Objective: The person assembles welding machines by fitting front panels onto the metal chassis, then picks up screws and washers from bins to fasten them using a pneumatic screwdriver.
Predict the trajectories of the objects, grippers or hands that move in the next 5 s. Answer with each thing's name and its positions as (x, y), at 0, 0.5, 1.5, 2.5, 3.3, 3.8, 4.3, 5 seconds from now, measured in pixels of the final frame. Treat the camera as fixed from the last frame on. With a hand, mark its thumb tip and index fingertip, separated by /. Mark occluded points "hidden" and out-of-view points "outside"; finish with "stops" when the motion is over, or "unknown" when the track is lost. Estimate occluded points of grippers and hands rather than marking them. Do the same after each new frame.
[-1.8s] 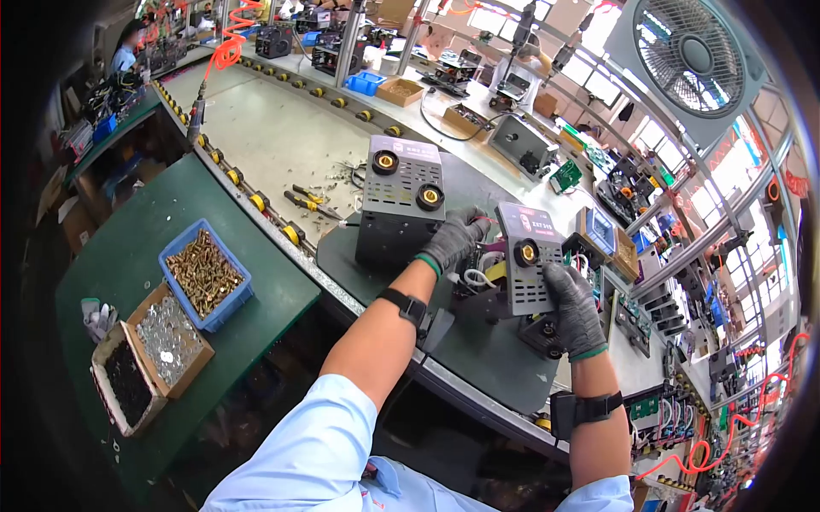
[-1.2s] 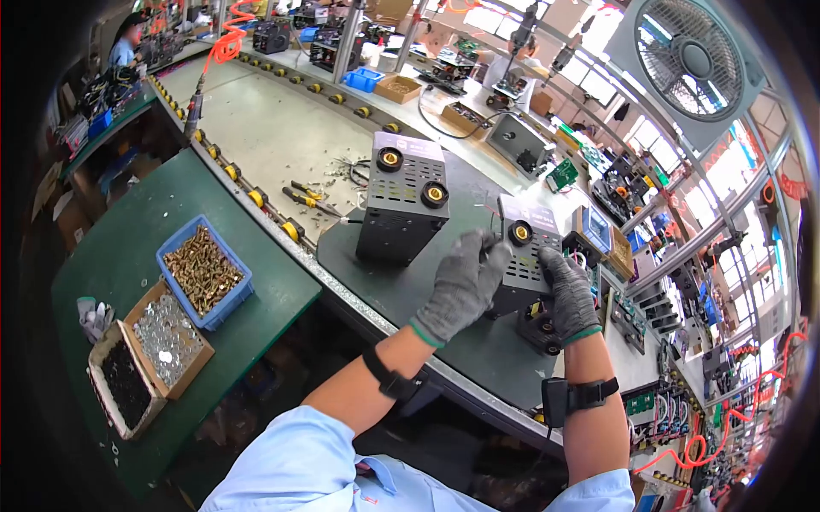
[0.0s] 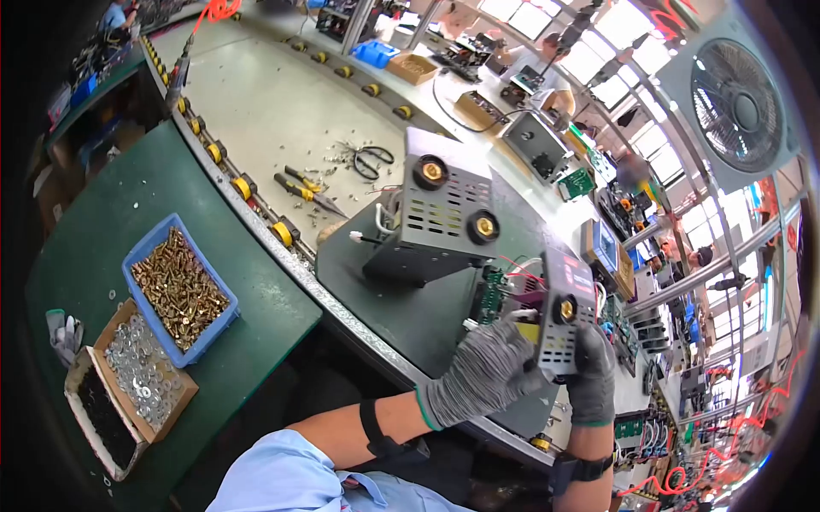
grey welding machine with vented front panel: (538, 307) (531, 300) (517, 287) stops
grey welding machine with vented front panel: (565, 373) (565, 373) (565, 373) (570, 324) (609, 363) (615, 356) (597, 347) (601, 360)
left hand: (546, 367)/(528, 345) (549, 346)/(537, 324) (493, 286)/(489, 280) (553, 365)/(544, 346) (593, 387)/(585, 374) (617, 364)/(601, 362) (592, 420)/(602, 389) (576, 345)/(580, 328)
right hand: (591, 329)/(571, 322) (597, 308)/(572, 302) (577, 309)/(555, 312) (573, 362)/(566, 356) (611, 403)/(600, 411) (646, 369)/(632, 362) (644, 367)/(633, 360) (646, 382)/(631, 366)

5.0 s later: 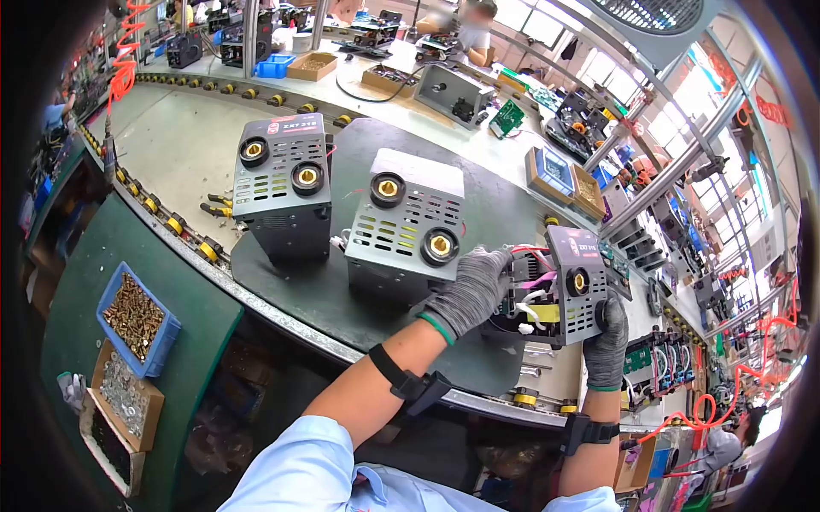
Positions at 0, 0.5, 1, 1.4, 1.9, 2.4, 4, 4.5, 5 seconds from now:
grey welding machine with vented front panel: (555, 289) (555, 301) (548, 288) (544, 276) (541, 275) (537, 276) stops
silver pneumatic screwdriver with orange hose: (618, 447) (618, 447) (618, 447) (618, 447) (618, 447) hidden hidden (571, 466) (484, 478)
left hand: (507, 277)/(509, 257) (517, 282)/(516, 271) (549, 245)/(543, 242) (533, 290)/(519, 268) (548, 308)/(526, 296) (560, 326)/(540, 295) unknown
right hand: (619, 303)/(597, 287) (620, 321)/(600, 303) (619, 318)/(600, 300) (610, 289)/(595, 281) (597, 287)/(579, 285) (597, 289)/(578, 280) unknown

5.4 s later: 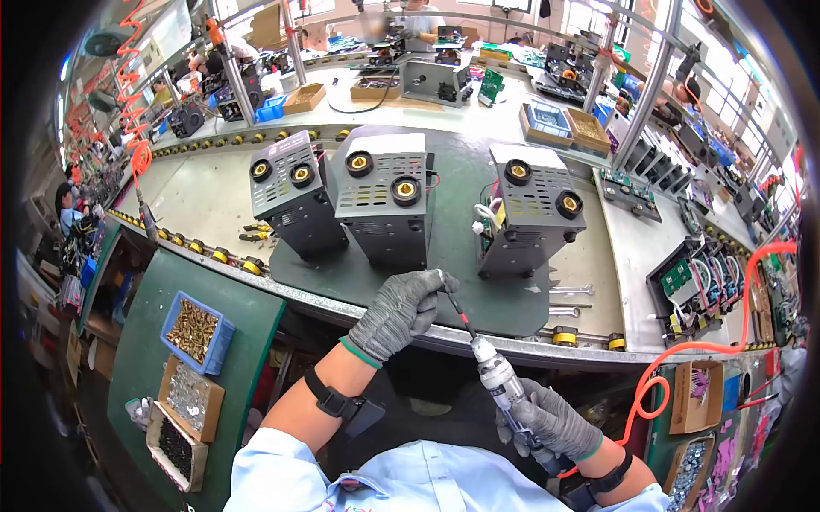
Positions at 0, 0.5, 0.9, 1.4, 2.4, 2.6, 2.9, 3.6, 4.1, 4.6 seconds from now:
silver pneumatic screwdriver with orange hose: (507, 394) (552, 397) (550, 383) (534, 376) (511, 398) (505, 402) (497, 418) (513, 417) (539, 419) (545, 389)
small black screws: (443, 282) hidden hidden hidden (486, 242) (468, 255) (444, 276) (449, 283) (475, 284) hidden
left hand: (438, 275)/(452, 290) (482, 255)/(477, 271) (519, 214)/(506, 225) (517, 211)/(505, 224) (478, 236)/(492, 254) (457, 246)/(459, 260) (434, 267)/(439, 283) (442, 275)/(448, 290) (477, 281)/(470, 288) (520, 209)/(498, 230)
right hand: (519, 408)/(499, 399) (577, 406)/(532, 403) (575, 392)/(536, 387) (553, 385)/(517, 382) (547, 390)/(498, 393) (538, 395)/(492, 396) (535, 415)/(488, 406) (539, 421)/(499, 408) (582, 416)/(519, 414) (575, 390)/(529, 391)

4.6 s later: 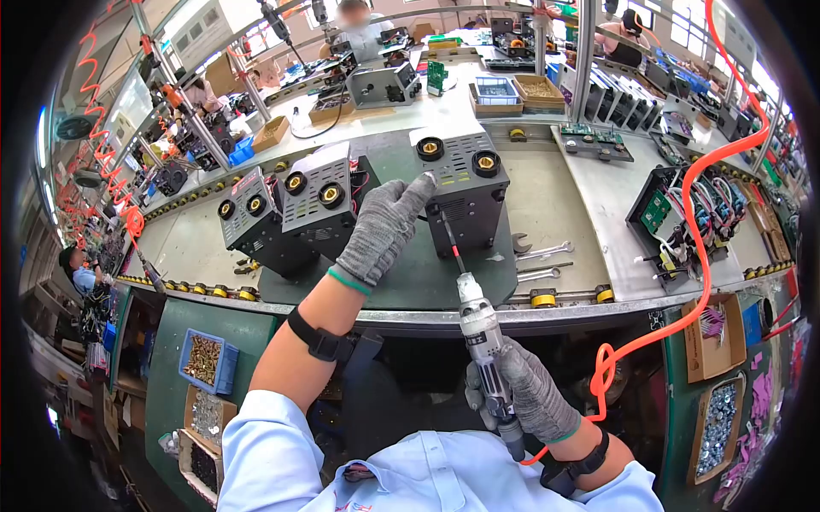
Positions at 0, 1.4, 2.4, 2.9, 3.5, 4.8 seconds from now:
silver pneumatic screwdriver with orange hose: (487, 352) (466, 362) (483, 389) (514, 376) (485, 363) (498, 381)
left hand: (429, 182)/(419, 207) (427, 180)/(435, 195) (413, 263)/(420, 264) (420, 259)/(429, 260) (421, 264)/(425, 272) (421, 227)/(429, 251)
right hand: (510, 348)/(476, 357) (504, 321)/(448, 335) (507, 374)/(477, 385) (534, 352)/(503, 370) (500, 330)/(472, 355) (520, 384)/(486, 378)

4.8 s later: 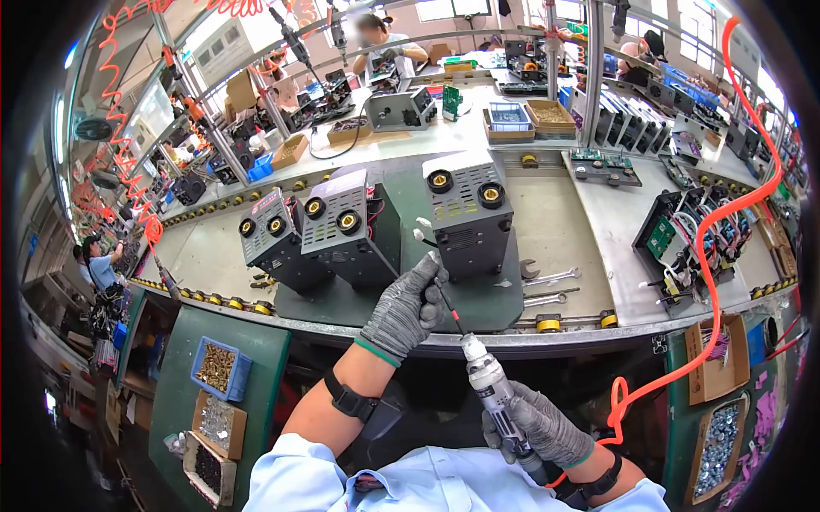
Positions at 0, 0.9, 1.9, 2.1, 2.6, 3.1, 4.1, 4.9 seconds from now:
silver pneumatic screwdriver with orange hose: (497, 401) (547, 374) (537, 359) (535, 357) (536, 366) (535, 364) (400, 382) (380, 380)
small black screws: (436, 276) hidden hidden hidden hidden hidden hidden (346, 291)
left hand: (431, 255)/(438, 278) (492, 192)/(476, 224) (512, 184)/(488, 188) (511, 184)/(488, 189) (509, 180)/(487, 187) (507, 180)/(485, 187) (326, 286)/(338, 291) (328, 290)/(341, 292)
right hand: (516, 404)/(487, 397) (572, 376)/(532, 371) (559, 351)/(524, 355) (559, 342)/(520, 360) (575, 327)/(520, 342) (576, 321)/(516, 343) (398, 383)/(407, 378) (377, 376)/(388, 379)

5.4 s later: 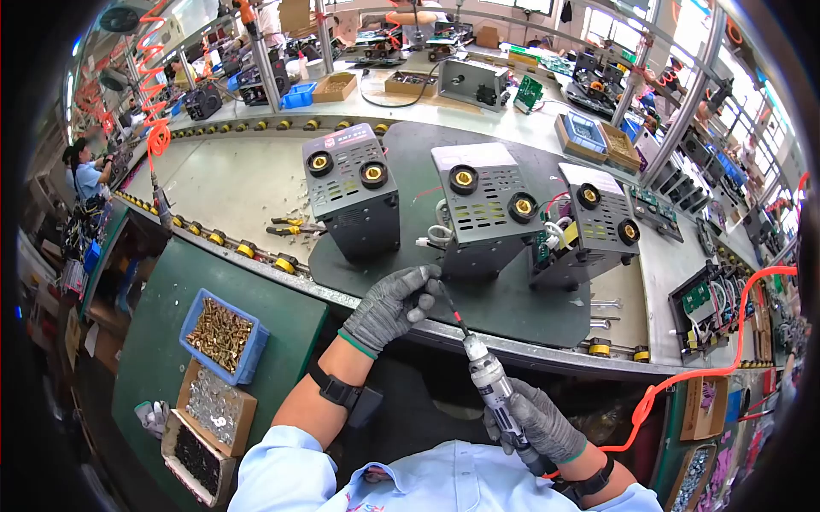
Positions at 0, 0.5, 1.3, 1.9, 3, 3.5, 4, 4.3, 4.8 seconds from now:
grey welding machine with vented front panel: (484, 212) (484, 212) (484, 212) (489, 224) stops
silver pneumatic screwdriver with orange hose: (497, 397) (486, 402) (534, 407) (506, 405) (490, 414) (483, 417) (486, 418) (484, 414) (488, 429)
small black screws: (437, 278) (421, 284) hidden hidden hidden hidden hidden hidden hidden
left hand: (420, 269)/(434, 272) (413, 271)/(430, 288) (456, 236)/(451, 259) (459, 226)/(452, 239) (459, 222)/(454, 239) (457, 220)/(457, 233) (435, 225)/(446, 239) (392, 267)/(398, 269) (421, 290)/(429, 296)
right hand: (520, 399)/(487, 392) (507, 402)/(476, 397) (563, 412)/(515, 399) (534, 400)/(492, 409) (530, 381)/(463, 401) (527, 381)/(455, 397) (530, 378)/(458, 401) (529, 373)/(454, 394) (529, 398)/(458, 412)

